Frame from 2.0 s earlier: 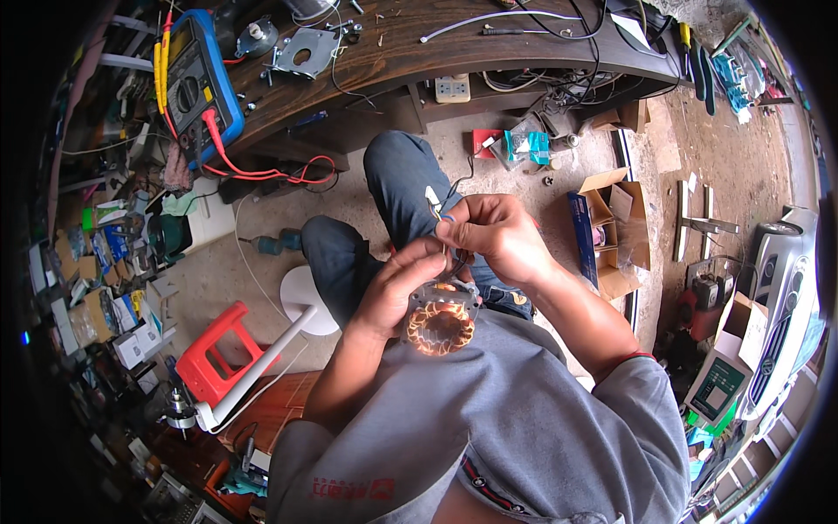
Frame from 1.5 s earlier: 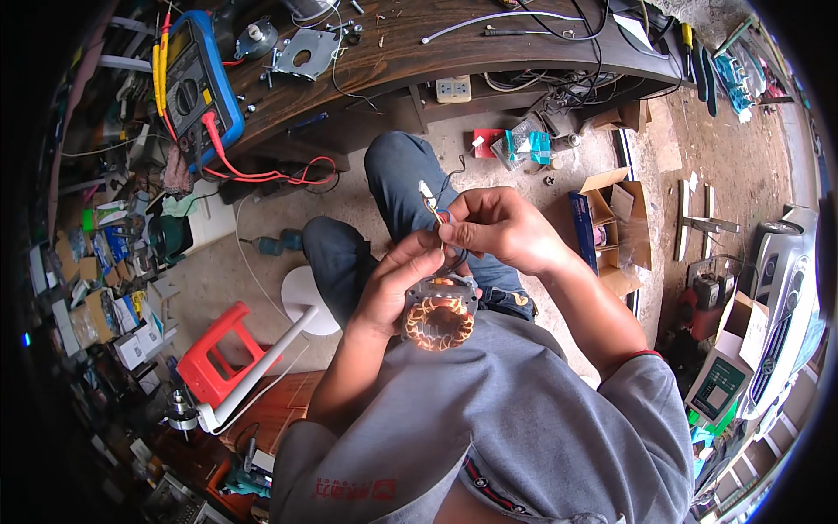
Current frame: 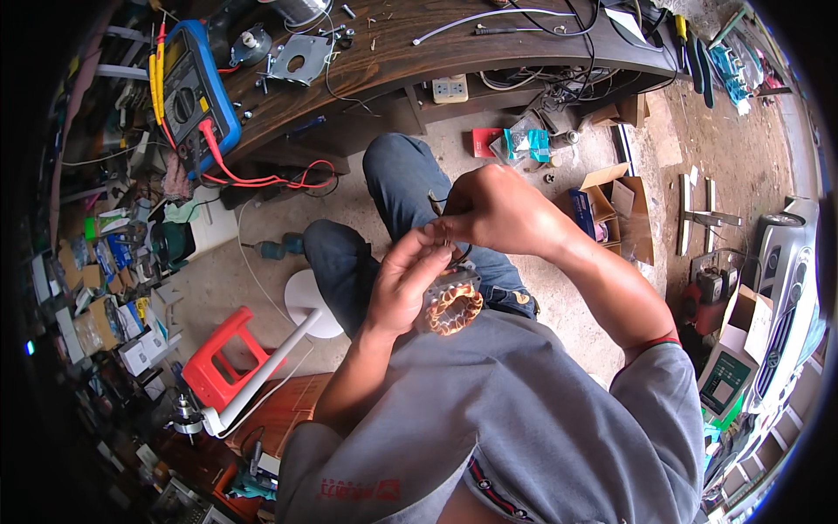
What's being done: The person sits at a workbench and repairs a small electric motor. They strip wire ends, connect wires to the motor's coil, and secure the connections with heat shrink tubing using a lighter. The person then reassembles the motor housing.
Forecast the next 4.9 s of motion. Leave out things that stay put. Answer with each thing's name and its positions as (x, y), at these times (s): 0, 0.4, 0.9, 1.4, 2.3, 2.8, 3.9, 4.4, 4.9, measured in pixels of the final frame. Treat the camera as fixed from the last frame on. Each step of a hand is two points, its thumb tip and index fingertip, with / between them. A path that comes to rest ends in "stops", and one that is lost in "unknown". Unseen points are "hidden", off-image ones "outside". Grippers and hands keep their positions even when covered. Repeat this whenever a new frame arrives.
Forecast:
left hand: (440, 252)/(452, 235) (436, 253)/(448, 240) (426, 250)/(438, 252) (424, 252)/(439, 254) (421, 256)/(437, 253) (452, 250)/(459, 247) (435, 237)/(450, 240) (428, 232)/(454, 235) (429, 238)/(447, 240)
right hand: (440, 230)/(459, 223) (433, 229)/(440, 231) (428, 211)/(435, 211) (438, 217)/(451, 234) (449, 220)/(443, 223) (462, 218)/(464, 209) (444, 193)/(447, 194) (442, 207)/(447, 192) (437, 212)/(442, 203)

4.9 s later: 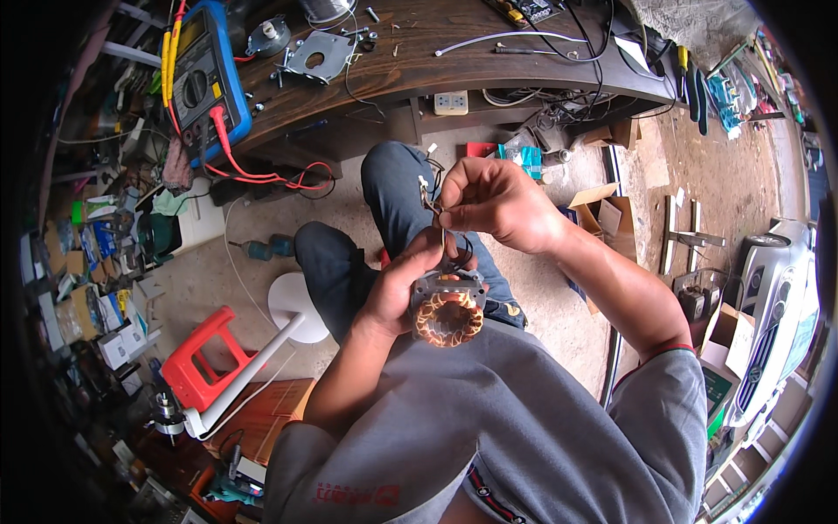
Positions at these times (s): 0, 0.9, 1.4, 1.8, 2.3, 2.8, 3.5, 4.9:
copper-wound motor stator with lead wires: (448, 312) (451, 313) (453, 313) (451, 320) (449, 317) (445, 322) (454, 325) (482, 280)
round gray metal motor end housing: hidden hidden hidden hidden hidden hidden (439, 299) (439, 280)
left hand: (432, 246)/(448, 249) (427, 251)/(447, 233) (434, 249)/(458, 244) (445, 261)/(468, 254) (429, 257)/(443, 260) (420, 250)/(437, 259) (427, 267)/(450, 267) (463, 343)/(453, 230)
right hand: (443, 221)/(449, 212) (457, 268)/(453, 256) (450, 243)/(453, 233) (442, 246)/(444, 234) (464, 265)/(469, 262) (452, 252)/(456, 260) (484, 263)/(480, 269) (464, 323)/(489, 244)

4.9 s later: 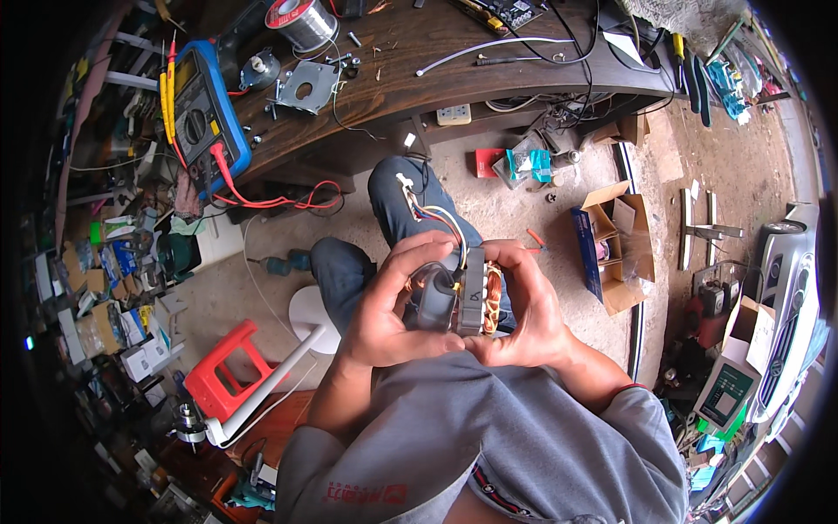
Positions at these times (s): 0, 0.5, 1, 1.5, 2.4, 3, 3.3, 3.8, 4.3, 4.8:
copper-wound motor stator with lead wires: (478, 295) (481, 293) (525, 277) (547, 248) (550, 91) (535, 94) (457, 68) (433, 78) (426, 81) (424, 84)
round gray metal motor end housing: (433, 297) (431, 296) (417, 264) (455, 236) (432, 107) (428, 92) (455, 67) stops
left hand: (460, 356)/(445, 249) (456, 352)/(441, 251) (440, 337)/(409, 208) (402, 227)/(439, 185) (451, 170)/(421, 63) (412, 153)/(392, 56) (406, 149)/(401, 25) (405, 131)/(409, 35) (403, 131)/(401, 44) (391, 130)/(406, 41)
right hand: (465, 336)/(485, 258) (478, 336)/(487, 256) (541, 329)/(517, 216) (551, 307)/(565, 185) (541, 148)/(566, 63) (518, 138)/(560, 76) (442, 127)/(500, 37) (429, 135)/(473, 41) (448, 137)/(471, 45) (443, 148)/(477, 56)

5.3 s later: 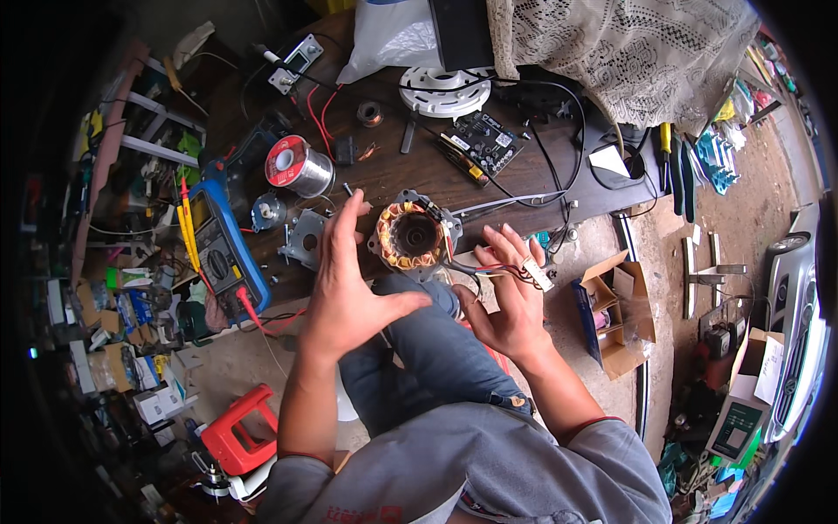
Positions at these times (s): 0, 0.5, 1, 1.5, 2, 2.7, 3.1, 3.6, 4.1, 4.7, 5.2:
copper-wound motor stator with lead wires: (411, 236) (411, 231) (409, 226) (407, 227) (393, 220) (408, 219) (414, 221) (428, 223) (425, 223) (440, 225) (440, 225)
long white zip tie: (498, 203) (498, 203) (498, 203) (498, 203) (494, 202) (574, 272) (536, 266) (518, 266) (500, 267) (451, 244) (464, 248)
left hand: (412, 295)/(359, 192) (408, 280)/(368, 201) (430, 271)/(362, 206) (425, 269)/(364, 207) (408, 263)/(350, 193) (408, 259)/(348, 191) (407, 266)/(340, 189) (399, 273)/(346, 195) (386, 219)/(387, 208) (350, 199)/(353, 193) (412, 238)/(419, 225)
right hand: (461, 292)/(478, 252) (489, 309)/(493, 296) (547, 209)/(545, 198) (524, 203)/(517, 195) (511, 205)/(515, 192) (532, 256)/(529, 247) (500, 254)/(496, 250) (484, 255)/(479, 254) (462, 253)/(454, 246) (467, 272)/(477, 259) (463, 256)/(479, 235)

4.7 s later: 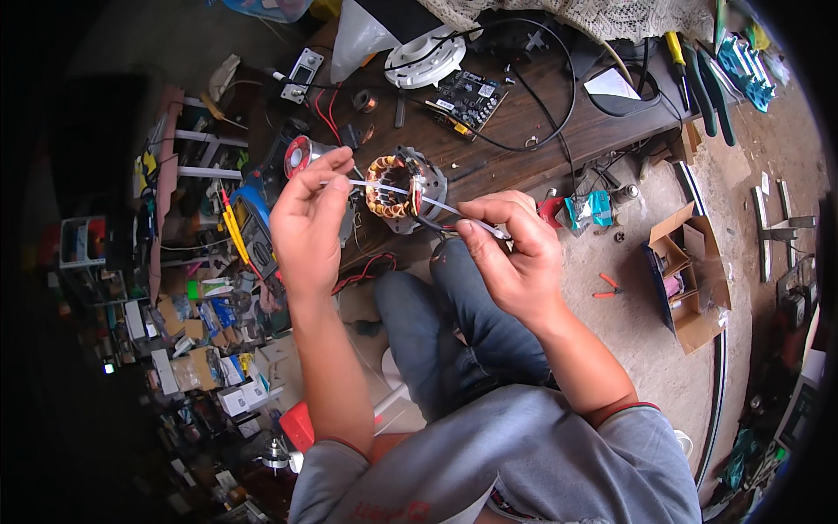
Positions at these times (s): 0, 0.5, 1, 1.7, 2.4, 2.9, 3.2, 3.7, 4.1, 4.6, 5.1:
long white zip tie: (429, 200) (433, 200) (427, 206) (421, 202) (423, 200) (432, 202) (440, 201) (462, 169) stops
left hand: (339, 179)/(343, 173) (393, 201)/(393, 188) (408, 210)/(410, 194) (408, 206)/(410, 185) (403, 207)/(400, 188) (413, 207)/(411, 192) (406, 203)/(404, 185) (420, 312)/(413, 279) (546, 286)/(628, 298) (481, 254)/(610, 229) (524, 288)/(639, 297)
right hand: (462, 229)/(468, 213) (449, 212)/(452, 187) (438, 216)/(436, 196) (441, 211)/(437, 201) (434, 207)/(447, 207) (441, 210)/(452, 215) (462, 210)/(471, 218) (570, 196)/(575, 166) (671, 429)/(677, 364) (641, 485)/(639, 444) unknown

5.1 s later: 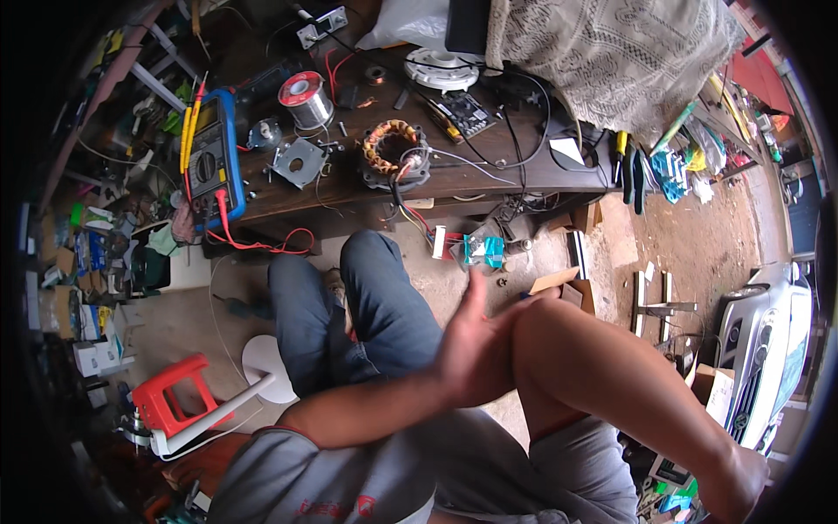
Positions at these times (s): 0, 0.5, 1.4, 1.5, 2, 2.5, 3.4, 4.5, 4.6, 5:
long white zip tie: (461, 160) (461, 160) (412, 190) (409, 176) (422, 188) (427, 190) (436, 196) (425, 192) (424, 192) (418, 185)
left hand: (466, 270)/(555, 294) (388, 194)/(378, 169) (390, 185)/(389, 175) (396, 185)/(395, 176) (398, 180)/(396, 174) (402, 179)/(400, 172) (406, 180)/(400, 175) (401, 181)/(394, 174) stops
right hand: (723, 460)/(716, 452) (450, 170)/(461, 149) (426, 216)/(433, 226) (419, 197)/(427, 208) (438, 215)/(445, 230) (443, 225)/(448, 237) (444, 219)/(448, 230) (433, 212)/(436, 226) (429, 211)/(431, 222) (418, 198)/(417, 204)

